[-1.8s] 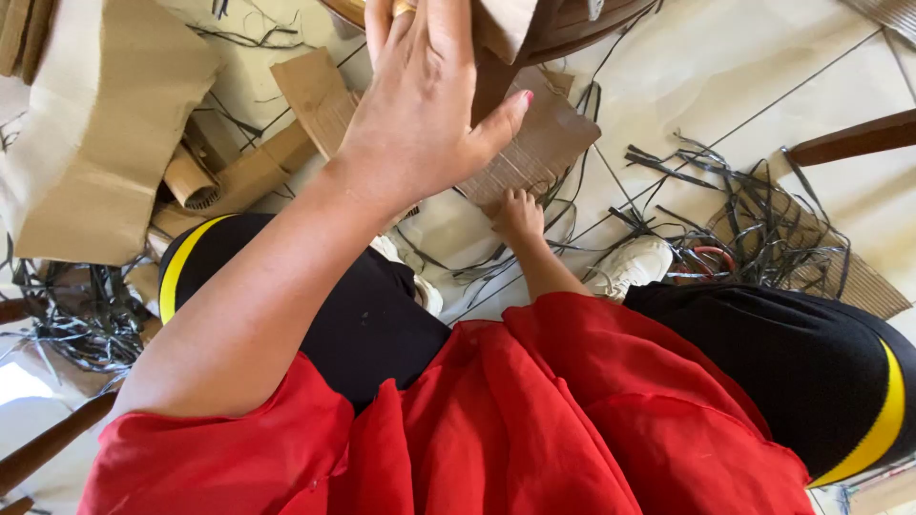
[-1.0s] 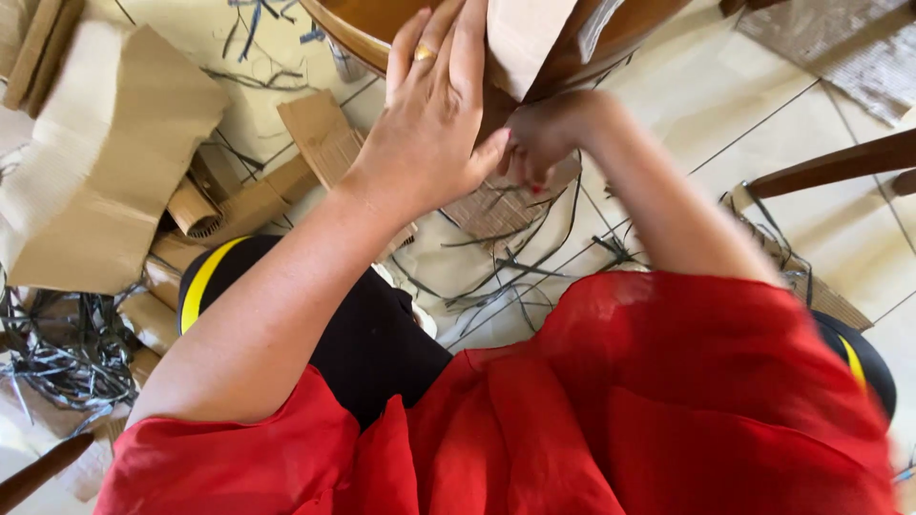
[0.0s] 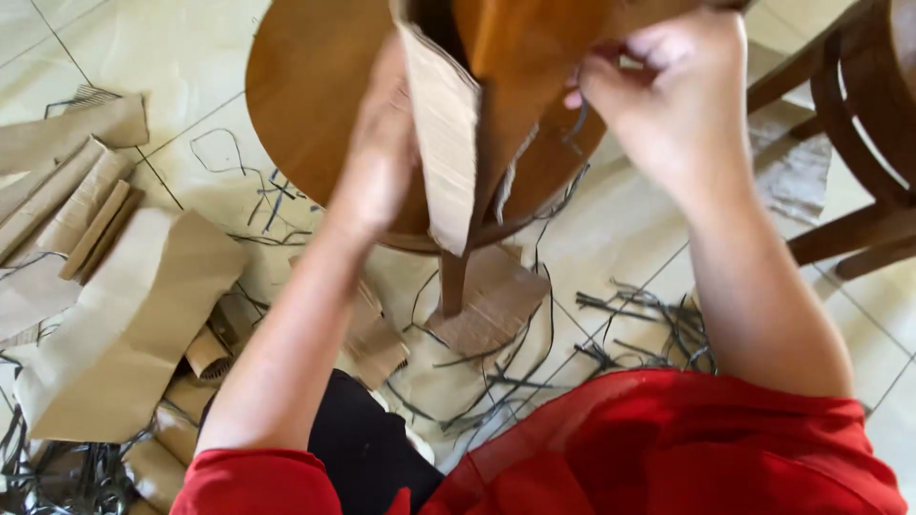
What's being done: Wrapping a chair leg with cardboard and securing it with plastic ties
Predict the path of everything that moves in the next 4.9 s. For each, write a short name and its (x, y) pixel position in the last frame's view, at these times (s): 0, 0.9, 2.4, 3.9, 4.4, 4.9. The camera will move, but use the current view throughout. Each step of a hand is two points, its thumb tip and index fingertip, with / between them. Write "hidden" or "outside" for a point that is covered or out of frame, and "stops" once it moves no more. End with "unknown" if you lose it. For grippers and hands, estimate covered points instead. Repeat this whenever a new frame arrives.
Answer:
black plastic tie string: (578, 117) (477, 112) (540, 194) (496, 173) (500, 189) (515, 186)
folded brown cardboard sleeve: (447, 143) (495, 98) stops
left hand: (412, 73)/(423, 22) (467, 129)/(465, 123) (516, 184)/(505, 155) (404, 110)/(436, 51) (415, 145)/(402, 164) (525, 224)/(536, 187)
right hand: (603, 46)/(596, 82) (609, 107)/(606, 61) (529, 194)/(549, 187) (476, 186)/(492, 170) (535, 204)/(532, 209) (526, 228)/(531, 196)

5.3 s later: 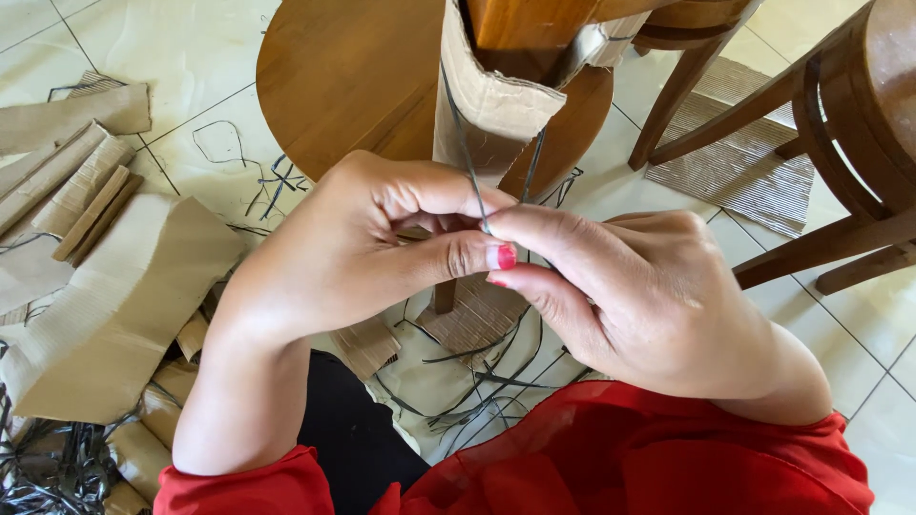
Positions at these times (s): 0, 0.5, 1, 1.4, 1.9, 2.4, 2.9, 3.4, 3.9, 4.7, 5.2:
black plastic tie string: (487, 223) (510, 230) (514, 237) (511, 234) (510, 170) (520, 122) (522, 106) (515, 102) (508, 104) (503, 105) (498, 104)
left hand: (504, 249)/(524, 244) (490, 254)/(487, 242) (462, 278)/(458, 294) (446, 282)/(435, 298) (364, 290)/(359, 300) (324, 283)/(342, 300) (312, 293)/(333, 304) (224, 200)/(260, 231) (324, 202)/(314, 168) (436, 250)/(445, 234) (449, 257)/(466, 244)
right hand: (502, 269)/(499, 225) (507, 301)/(527, 283) (545, 346)/(554, 340) (527, 284)/(559, 306) (559, 192)/(599, 218) (568, 115)/(601, 138) (536, 95)/(575, 120) (531, 90)/(570, 110) (523, 89)/(565, 104) (530, 95)/(558, 106) (516, 92)/(557, 109)

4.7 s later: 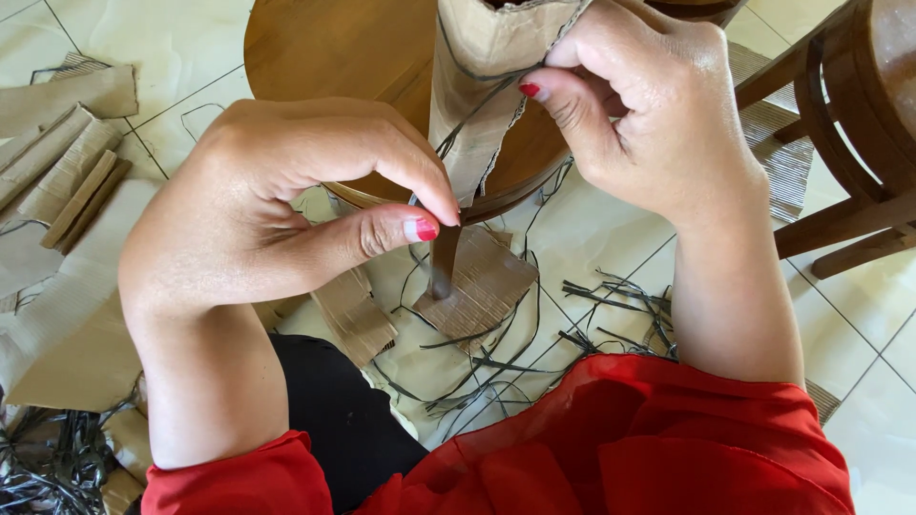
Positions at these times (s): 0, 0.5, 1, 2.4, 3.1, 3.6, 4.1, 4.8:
black plastic tie string: (504, 83) (499, 81) (498, 80) (486, 80) (483, 79) (477, 80) (471, 79) (458, 75)
left hand: (435, 237)/(445, 220) (449, 243)/(467, 230) (427, 247)/(470, 230) (476, 255)/(514, 244) (484, 250)/(518, 237) (483, 254)/(518, 240) (483, 251)/(520, 244) (509, 278)/(543, 273)
right hand: (532, 72)/(562, 84) (517, 68)/(561, 87) (510, 69)/(559, 89) (502, 69)/(548, 94) (503, 67)/(546, 95) (494, 70)/(541, 93) (497, 70)/(531, 85) (489, 72)/(515, 80)

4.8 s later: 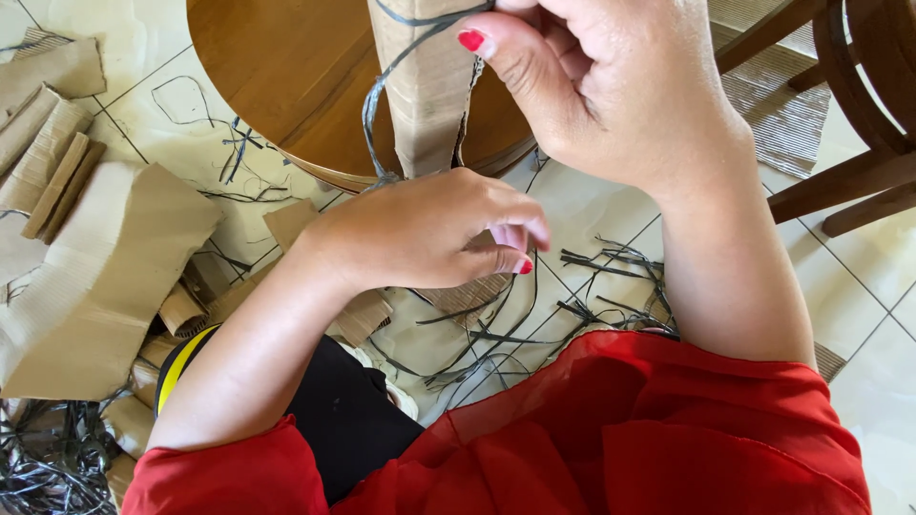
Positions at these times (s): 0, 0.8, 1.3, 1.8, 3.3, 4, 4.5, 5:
black plastic tie string: (434, 29) (441, 33) (438, 33) (419, 35) (506, 63) (507, 57) (514, 63) (510, 55)
left hand: (500, 259)/(537, 253) (537, 260)/(573, 194) (536, 265)/(564, 214) (527, 270)/(574, 238) (486, 58)/(443, 33) (449, 82)/(412, 81) (430, 154)/(411, 156) (514, 210)/(502, 212)
right hand: (470, 24)/(500, 32) (478, 23)/(509, 32) (479, 23)/(509, 36) (468, 30)/(500, 32) (631, 193)/(658, 190) (598, 137)/(630, 131) (620, 72)/(633, 92) outside

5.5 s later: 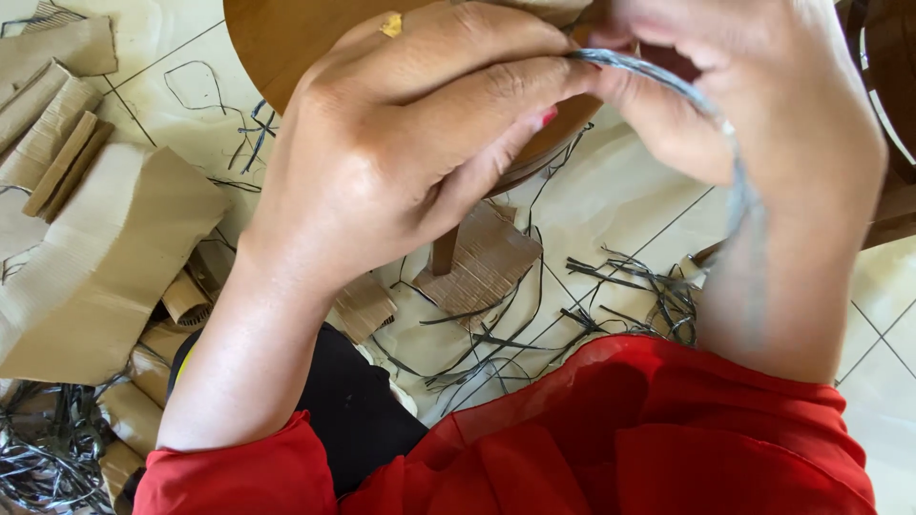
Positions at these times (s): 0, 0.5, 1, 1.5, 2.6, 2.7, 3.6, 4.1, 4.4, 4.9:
black plastic tie string: (615, 60) (623, 55) (616, 62) (593, 119) (667, 239) (682, 248) (566, 237) (496, 232) (503, 230) (565, 237)
left hand: (553, 100)/(583, 72) (576, 90)/(587, 78) (581, 106)/(599, 80) (572, 109)/(603, 89) (559, 111)/(582, 89) (569, 108)/(582, 89) (531, 107)/(568, 89) (559, 133)/(559, 101) (562, 122)/(566, 99) (535, 103)/(566, 103)
right hand: (572, 78)/(601, 55) (675, 215)/(702, 202) (601, 274)/(651, 268) (556, 278)/(613, 277) (559, 201)/(591, 208) (557, 198)/(585, 206) (519, 157)/(507, 185) (492, 164)/(498, 183) (493, 168)/(499, 187) (500, 161)/(524, 185)

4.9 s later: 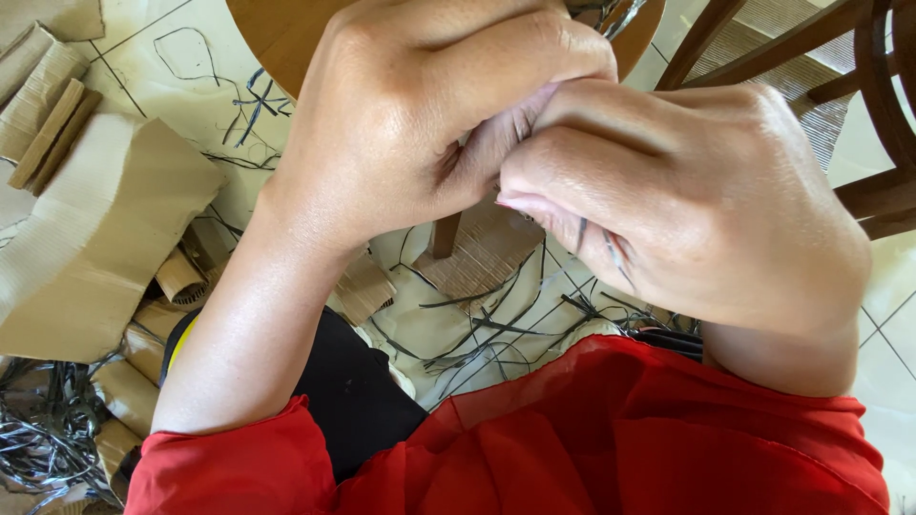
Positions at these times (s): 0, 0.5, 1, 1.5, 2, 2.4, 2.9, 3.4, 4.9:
black plastic tie string: (581, 232) (663, 249) (639, 247) (621, 247) (618, 245) (599, 244) (591, 235) (578, 229) (555, 225)
left hand: (555, 85)/(592, 86) (574, 79)/(592, 71) (564, 83)/(587, 74) (572, 82)/(585, 82) (568, 92)/(585, 86) (562, 95)/(577, 89) (546, 100)/(576, 87) (540, 104)/(573, 90) (520, 122)/(562, 90)
right hand: (513, 148)/(538, 175) (537, 157)/(563, 166) (531, 146)/(543, 150) (528, 137)/(557, 167) (526, 136)/(556, 168) (523, 128)/(551, 164) (515, 133)/(533, 159) (508, 130)/(522, 157) (504, 125)/(507, 153)

